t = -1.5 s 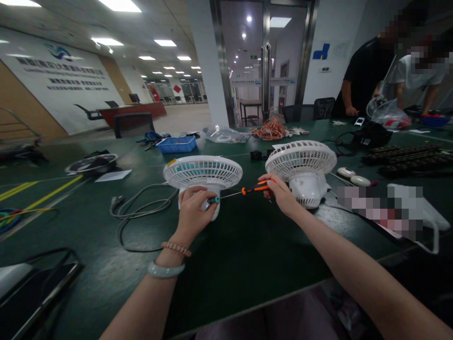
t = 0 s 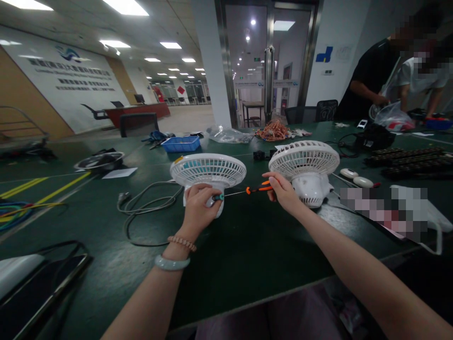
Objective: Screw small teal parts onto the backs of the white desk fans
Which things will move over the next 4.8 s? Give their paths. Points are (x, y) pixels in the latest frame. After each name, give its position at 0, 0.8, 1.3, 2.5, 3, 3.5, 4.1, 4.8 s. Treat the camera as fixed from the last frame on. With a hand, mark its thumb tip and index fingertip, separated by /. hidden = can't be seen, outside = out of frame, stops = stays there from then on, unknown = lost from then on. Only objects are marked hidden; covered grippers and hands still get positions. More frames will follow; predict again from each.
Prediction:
orange and black screwdriver: (256, 190) (256, 190) (257, 190) (256, 190) (256, 195) (252, 216) (258, 214) (263, 213)
right hand: (270, 180)/(263, 178) (271, 186)/(263, 179) (271, 185)/(263, 179) (269, 181)/(262, 181) (267, 185)/(263, 186) (254, 230)/(259, 227) (260, 222)/(264, 220) (265, 221)/(271, 216)

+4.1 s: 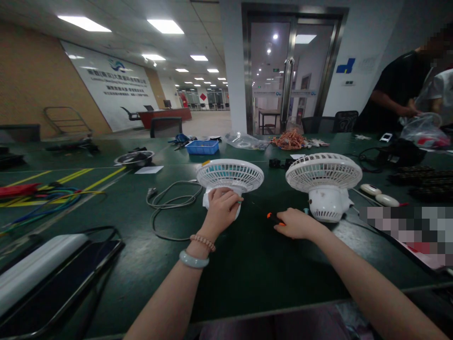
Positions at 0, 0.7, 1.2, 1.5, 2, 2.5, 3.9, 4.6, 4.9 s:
orange and black screwdriver: (273, 219) (278, 219) (276, 217) (280, 220) (286, 226) (286, 226) (286, 226) (286, 226) (295, 228)
white desk fan with teal blades and yellow sticker: (229, 183) (228, 181) (228, 187) (229, 188) (227, 192) (233, 194) (230, 187) (227, 181) (227, 181)
small teal knob: hidden (235, 199) (236, 201) (238, 204) (240, 210) hidden hidden hidden (249, 210)
left hand: (238, 203)/(243, 202) (237, 203)/(241, 193) (201, 193)/(195, 186) (203, 195)/(203, 198) (204, 191)/(193, 189) (224, 195)/(200, 183) unknown
right hand: (276, 227)/(280, 226) (281, 227)/(287, 223) (263, 219)/(269, 210) (233, 205)/(237, 197) (232, 220)/(234, 201) (236, 222)/(237, 203) (240, 215)/(237, 206) (315, 203)/(320, 190) (317, 207)/(338, 184)

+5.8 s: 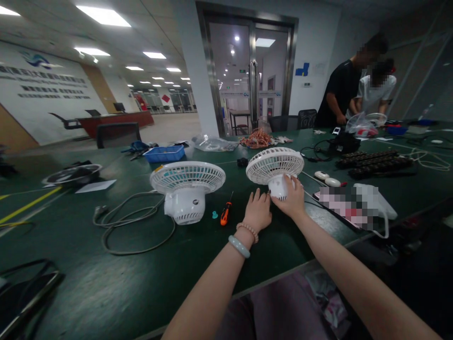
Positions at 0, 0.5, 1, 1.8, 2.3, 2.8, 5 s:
small teal knob: (268, 204) (266, 198) (264, 193) (266, 192) (267, 192) (266, 192) (264, 189)
left hand: (269, 211)/(270, 193) (270, 207)/(270, 201) (265, 195)/(264, 193) stops
right hand: (275, 197)/(286, 176) (273, 192)/(281, 178) (275, 182)/(271, 182) (273, 182)/(270, 183) (272, 188)/(268, 186) (268, 194)/(267, 190) (265, 191)/(266, 189)

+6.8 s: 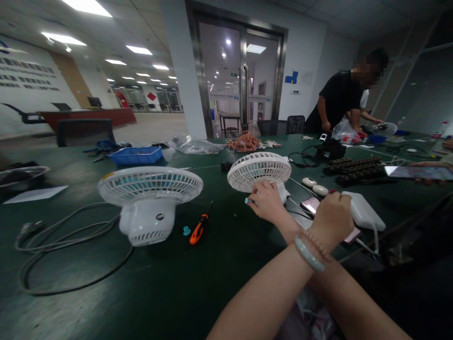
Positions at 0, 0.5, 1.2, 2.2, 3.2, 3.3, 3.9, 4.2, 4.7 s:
left hand: (347, 213)/(349, 204) (237, 204)/(240, 195) (247, 206)/(251, 204) (248, 205)/(251, 202) (249, 207)/(253, 203) (249, 206)/(253, 203) (251, 204)/(254, 202) stops

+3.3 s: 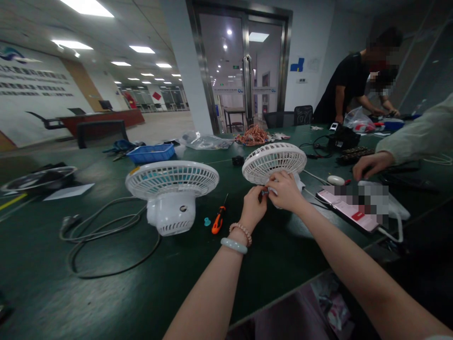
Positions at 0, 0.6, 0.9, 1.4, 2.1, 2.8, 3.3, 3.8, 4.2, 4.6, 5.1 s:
left hand: (264, 196)/(269, 193) (266, 193)/(269, 192) (266, 193)/(268, 192) (267, 194)/(268, 194) (268, 192)/(267, 197) (252, 206)/(256, 197) (249, 204)/(253, 204) (252, 202)/(254, 202) (251, 204)/(254, 200) (250, 200)/(254, 201) (261, 195)/(261, 196)

